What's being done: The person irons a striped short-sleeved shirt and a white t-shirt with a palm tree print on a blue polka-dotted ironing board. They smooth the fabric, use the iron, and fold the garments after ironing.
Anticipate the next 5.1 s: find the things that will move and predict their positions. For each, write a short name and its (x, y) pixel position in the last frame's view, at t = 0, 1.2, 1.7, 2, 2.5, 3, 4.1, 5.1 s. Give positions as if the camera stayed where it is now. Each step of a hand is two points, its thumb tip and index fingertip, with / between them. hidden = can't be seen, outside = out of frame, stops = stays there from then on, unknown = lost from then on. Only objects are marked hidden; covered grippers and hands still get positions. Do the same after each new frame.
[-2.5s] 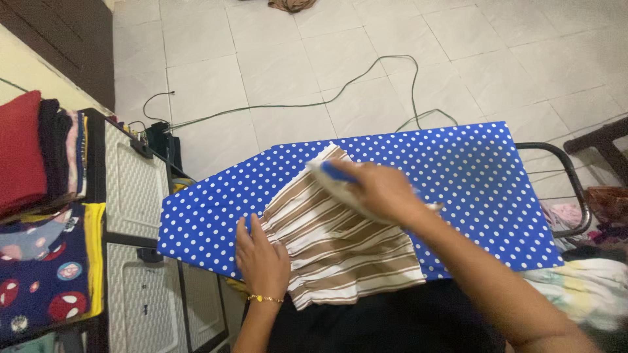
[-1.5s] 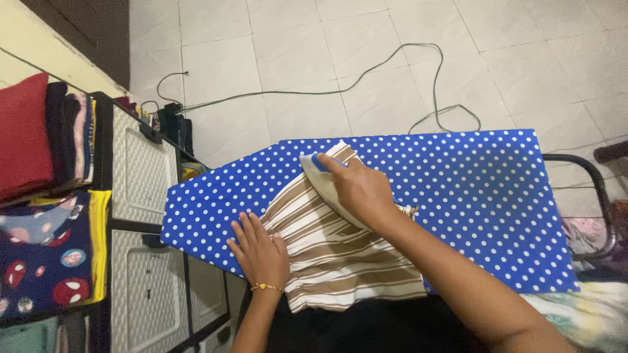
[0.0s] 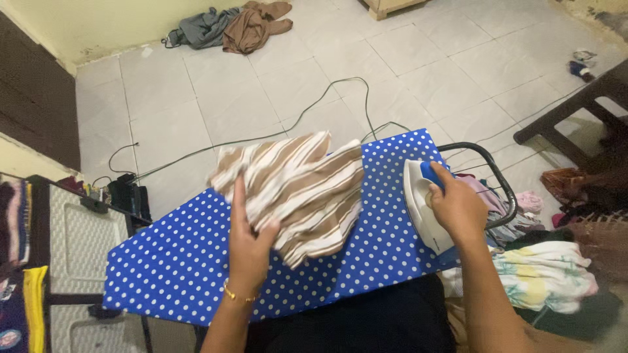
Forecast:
brown and white striped shorts: (294, 196) (278, 224) (279, 228) (282, 228) (278, 237) (267, 241) (297, 225) (270, 237)
blue and white iron: (432, 206) (300, 227) (330, 216) (367, 198) (417, 177) stops
left hand: (276, 226)/(241, 180) (267, 278)/(233, 244) (265, 281)/(232, 247) (264, 283)/(231, 250) (245, 284)/(223, 257) (244, 287)/(216, 259) (250, 238)/(245, 233) (222, 273)/(196, 263)
right hand: (431, 187)/(434, 164) (306, 231)/(292, 208) (336, 213)/(325, 188) (373, 186)/(364, 162) (323, 197)/(312, 189) (292, 231)/(286, 220) (323, 165)/(312, 154) (314, 209)/(316, 196)

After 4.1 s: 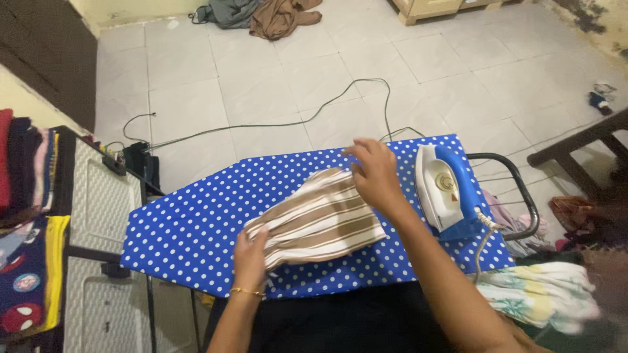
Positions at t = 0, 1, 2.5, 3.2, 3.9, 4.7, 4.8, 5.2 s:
brown and white striped shorts: (316, 221) (286, 230) (337, 225) (319, 231) (314, 211) (294, 239) (296, 239) (299, 237)
blue and white iron: (448, 190) (448, 190) (448, 190) (435, 178) (290, 233) (314, 205) (316, 204) (332, 203)
left hand: (265, 227)/(260, 222) (232, 259)/(206, 245) (311, 238)/(307, 211) (307, 243)/(294, 217) (265, 250)/(247, 225) (275, 252)/(255, 229) stops
right hand: (353, 165)/(344, 153) (336, 208)/(338, 195) (314, 224)/(311, 212) (417, 190)/(433, 160) (282, 243)/(274, 220) (324, 207)/(313, 184) (327, 202)/(315, 179) (343, 197)/(330, 173)

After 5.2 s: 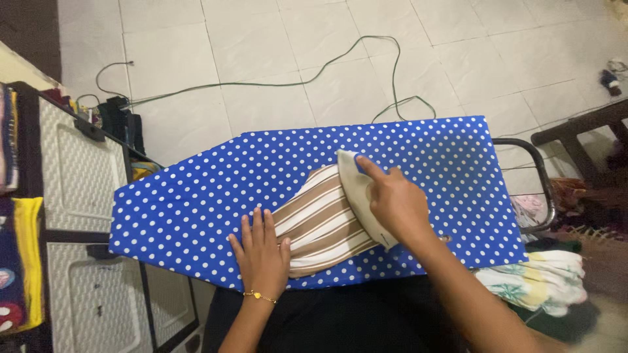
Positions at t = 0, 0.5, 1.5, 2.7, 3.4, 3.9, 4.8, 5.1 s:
brown and white striped shorts: (316, 224) (327, 225) (343, 194) (322, 215) (333, 209) (345, 216) (355, 222) (353, 224)
blue and white iron: (369, 198) (444, 206) (462, 215) (335, 178) (407, 166) (537, 182) (550, 190) (550, 190)
left hand: (287, 240)/(264, 212) (275, 254)/(252, 247) (336, 262)/(351, 244) (324, 274)/(328, 260) (326, 282)/(331, 262) (369, 293)/(374, 283) (327, 190)/(324, 190) (297, 154)/(289, 153)
right hand: (374, 187)/(360, 159) (445, 189)/(442, 157) (458, 204)/(469, 168) (348, 161)/(345, 155) (415, 147)/(417, 137) (530, 162)/(553, 158) (429, 217)/(438, 195) (384, 258)/(382, 241)

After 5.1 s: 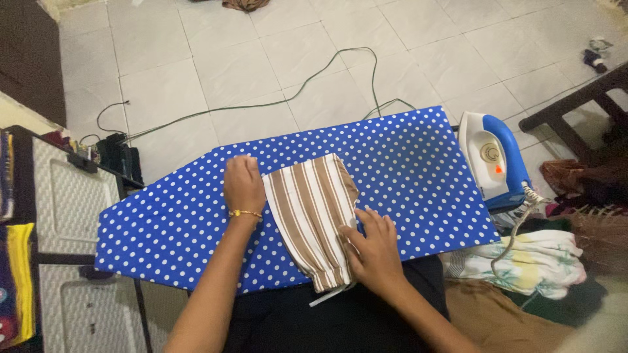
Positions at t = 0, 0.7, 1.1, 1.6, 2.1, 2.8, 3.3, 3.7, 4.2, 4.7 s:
brown and white striped shorts: (314, 218) (312, 215) (310, 200) (308, 209) (329, 201) (335, 222) (340, 219) (335, 212) (340, 220) (347, 219)
blue and white iron: (494, 162) (494, 162) (494, 162) (494, 162) (494, 162) (494, 162) (494, 162) (494, 162) (481, 155) (474, 140)
left hand: (256, 159)/(250, 160) (305, 263)/(309, 257) (291, 224)/(280, 201) (304, 252)/(297, 217) (306, 188)/(308, 177) (320, 218)/(306, 208) (337, 208)/(327, 200) (328, 220)/(321, 197) (344, 236)/(347, 214) (345, 226)/(333, 198)
right hand: (348, 246)/(343, 230) (350, 233)/(338, 237) (335, 200)/(340, 197) (333, 199)/(334, 188) (305, 256)/(309, 216) (365, 198)/(361, 181) (367, 207)/(365, 182) (334, 220)/(347, 194) (491, 150)/(520, 128) (477, 137)/(502, 125)

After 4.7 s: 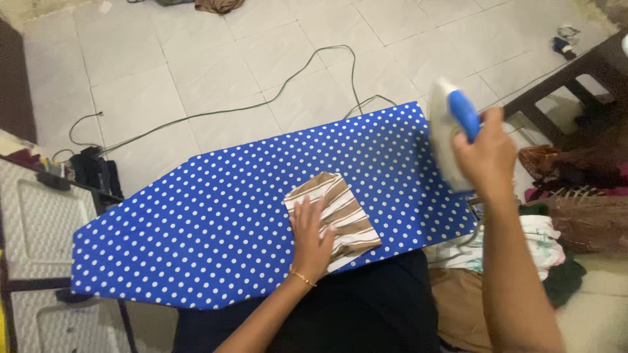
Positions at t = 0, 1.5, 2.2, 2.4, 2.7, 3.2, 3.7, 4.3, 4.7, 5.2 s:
brown and white striped shorts: (336, 220) (332, 225) (332, 225) (332, 225) (333, 219) (328, 226) (335, 224) (334, 222) (334, 222) (304, 220)
blue and white iron: (456, 135) (351, 207) (346, 201) (366, 196) (372, 207) (350, 208) (397, 209) (472, 161) (453, 159) (453, 159)
left hand: (334, 227)/(321, 199) (315, 227)/(274, 193) (319, 232)/(292, 198) (318, 234)/(290, 199) (327, 234)/(305, 200) (332, 238)/(312, 208) (317, 233)/(291, 205) (314, 243)/(280, 205) (311, 242)/(280, 202) (289, 232)/(247, 214)
right hand: (458, 132)/(482, 119) (353, 199)/(365, 185) (352, 197)/(366, 185) (370, 185)/(386, 177) (374, 197)/(392, 191) (344, 207)/(358, 194) (391, 196)/(407, 191) (468, 142)/(486, 135) (394, 183)/(401, 177) (328, 222)/(336, 222)

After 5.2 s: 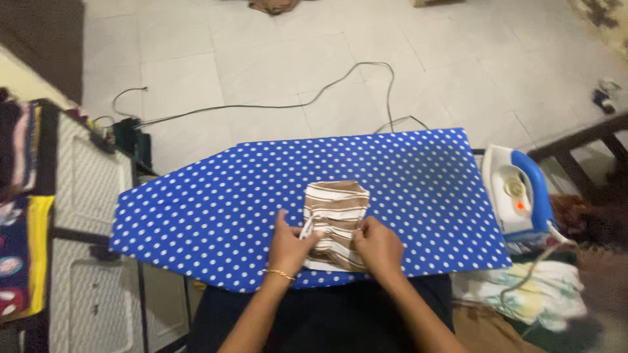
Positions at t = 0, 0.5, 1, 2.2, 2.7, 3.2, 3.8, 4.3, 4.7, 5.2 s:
brown and white striped shorts: (336, 226) (290, 225) (10, 245) outside outside hidden hidden hidden hidden hidden
white palm tree print t-shirt: (530, 292) (530, 292) (530, 292) (530, 292) (530, 292) (530, 292) (530, 292) (579, 252) outside (474, 202)
left hand: (319, 234)/(279, 210) (275, 235)/(285, 221) (13, 254)/outside (15, 256)/outside (142, 233)/(107, 204) (354, 240)/(353, 203) (546, 254)/(537, 253) (564, 280)/(550, 283) (574, 314)/(601, 285) (415, 194)/(417, 194)
right hand: (357, 231)/(364, 233) (309, 214)/(295, 177) (68, 229)/(40, 185) (26, 276)/(28, 273) (166, 227)/(164, 224) (365, 218)/(357, 203) (560, 249)/(558, 248) (546, 267)/(541, 271) outside (467, 212)/(464, 199)

